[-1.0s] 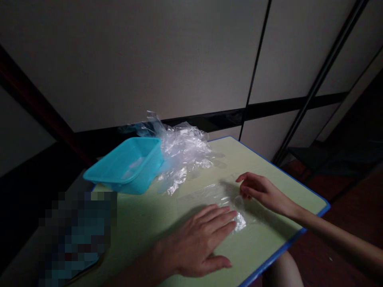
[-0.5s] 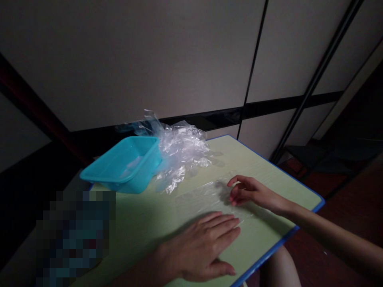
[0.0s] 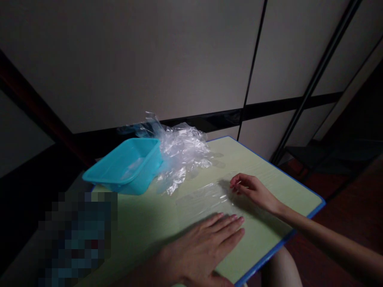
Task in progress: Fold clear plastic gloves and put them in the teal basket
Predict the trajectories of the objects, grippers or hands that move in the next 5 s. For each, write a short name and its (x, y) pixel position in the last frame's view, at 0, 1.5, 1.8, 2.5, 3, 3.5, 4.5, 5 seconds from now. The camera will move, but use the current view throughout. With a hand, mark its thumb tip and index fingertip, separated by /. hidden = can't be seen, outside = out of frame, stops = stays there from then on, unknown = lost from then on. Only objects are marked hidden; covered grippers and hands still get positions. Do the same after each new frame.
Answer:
clear plastic glove: (217, 205) (216, 203) (220, 208) (220, 220) (221, 228) (223, 233) (219, 232) (221, 231)
left hand: outside/(247, 235) (225, 258)/(231, 214) (221, 240)/(224, 211) (240, 274)/(245, 241) (192, 198)/(198, 182) (206, 198)/(214, 190) (183, 177)/(213, 186) (193, 186)/(217, 201)
right hand: (234, 186)/(231, 187) (231, 175)/(222, 167) (235, 171)/(227, 165) (202, 205)/(191, 194) (230, 188)/(221, 183) (225, 184)/(225, 199) outside/(241, 247) (266, 276)/(236, 261)

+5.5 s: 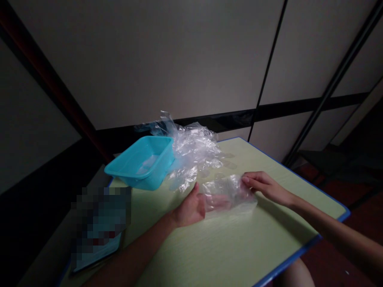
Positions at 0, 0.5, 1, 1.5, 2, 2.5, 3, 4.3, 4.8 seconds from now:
clear plastic glove: (227, 197) (226, 197) (225, 196) (224, 195) (222, 195) (224, 195) (224, 202) stops
left hand: (202, 183)/(229, 200) (212, 192)/(223, 192) (209, 187)/(216, 184) (204, 191)/(205, 173) (232, 236)/(227, 199) (231, 248)/(234, 209) (223, 211)/(221, 188) (218, 225)/(220, 199) (217, 235)/(219, 221)
right hand: (242, 180)/(245, 193) (241, 188)/(240, 172) (238, 194)/(236, 175) (241, 186)/(235, 179) (252, 243)/(239, 202) (259, 252)/(244, 205) (231, 203)/(223, 183) (239, 208)/(232, 195) (253, 225)/(262, 236)

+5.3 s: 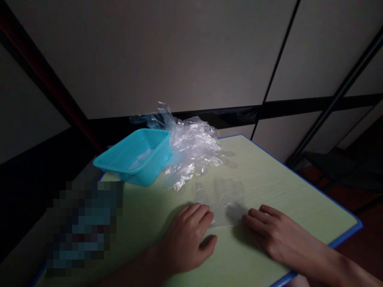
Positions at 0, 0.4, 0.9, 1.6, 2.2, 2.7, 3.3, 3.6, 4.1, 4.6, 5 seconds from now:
clear plastic glove: (223, 205) (222, 205) (221, 202) (226, 200) (229, 215) (224, 216) (223, 216) (227, 215) (225, 214) stops
left hand: (213, 240)/(216, 223) (213, 238)/(216, 224) (209, 230)/(216, 222) (200, 176)/(202, 177) (226, 178)/(232, 167) (201, 209)/(209, 200) (202, 213)/(210, 198) (237, 228)/(225, 190) (239, 231)/(223, 190) (228, 237)/(213, 190) (227, 237)/(211, 187)
right hand: (250, 231)/(255, 240) (254, 225)/(257, 231) (253, 215)/(247, 219) (258, 198)/(254, 196) (267, 211)/(267, 211) (226, 202)/(223, 181) (226, 202)/(224, 180) (228, 201)/(224, 179) (227, 203)/(223, 183) stops

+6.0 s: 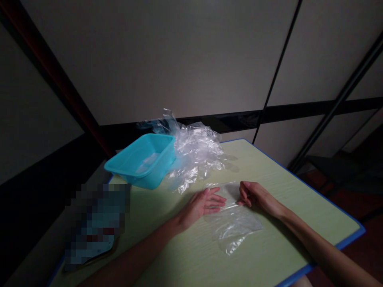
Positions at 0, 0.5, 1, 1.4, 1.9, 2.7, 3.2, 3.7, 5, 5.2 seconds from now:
clear plastic glove: (232, 217) (232, 215) (232, 215) (231, 215) (229, 213) (228, 212) (228, 212) (229, 212) (221, 193) (222, 193)
left hand: (211, 187)/(223, 190) (201, 184)/(216, 189) (207, 188)/(220, 192) (209, 195)/(221, 195) (200, 183)/(207, 189) (213, 195)/(217, 199) (208, 194)/(211, 197) (205, 195)/(207, 195) (202, 194)/(198, 189) (202, 194)/(199, 189)
right hand: (244, 181)/(246, 199) (248, 181)/(253, 196) (274, 228)/(272, 232) (269, 229)/(265, 232) (270, 228)/(264, 229) (267, 223)/(252, 219) (251, 204)/(242, 205) (252, 204)/(242, 205) (243, 189)/(234, 177) (246, 189)/(233, 176)

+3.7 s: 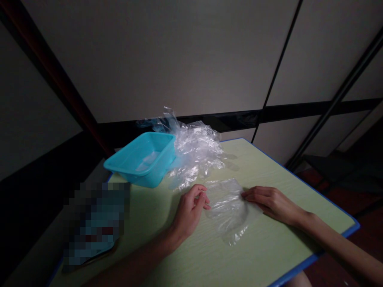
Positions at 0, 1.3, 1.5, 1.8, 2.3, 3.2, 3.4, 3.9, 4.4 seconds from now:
clear plastic glove: (230, 210) (222, 190) (222, 190) (223, 191) (226, 194) (224, 199) stops
left hand: (206, 193)/(208, 193) (202, 192)/(199, 187) (203, 192)/(199, 187) (203, 192)/(199, 187) (204, 190)/(202, 186) (239, 249)/(242, 208) (241, 253)/(244, 210) unknown
right hand: (252, 202)/(243, 203) (243, 188)/(234, 176) (245, 187)/(233, 174) (248, 186)/(234, 171) (253, 194)/(236, 185) (257, 222)/(244, 212) (257, 222)/(244, 212) (258, 221)/(243, 208) (256, 223)/(241, 208)

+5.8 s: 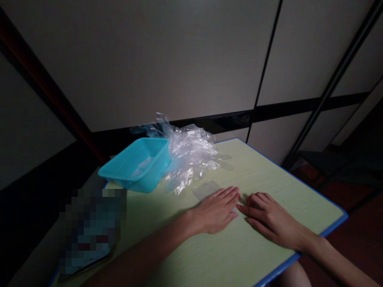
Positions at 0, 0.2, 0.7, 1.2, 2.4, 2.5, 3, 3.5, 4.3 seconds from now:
clear plastic glove: (214, 199) (214, 199) (214, 199) (214, 199) (214, 202) (215, 202) (218, 205) (218, 211) (218, 211)
left hand: (238, 214)/(242, 196) (239, 218)/(242, 197) (225, 202)/(227, 184) (220, 204)/(222, 179) (224, 267)/(230, 227) (225, 268)/(230, 228) (221, 265)/(229, 228) (221, 267)/(229, 238) (222, 269)/(228, 239)
right hand: (248, 221)/(234, 207) (249, 221)/(233, 208) (249, 221)/(236, 210) (249, 221)/(236, 210) (251, 215)/(241, 210) (252, 212)/(245, 210) (254, 214)/(249, 215) (253, 221)/(250, 224) (247, 225)/(247, 229)

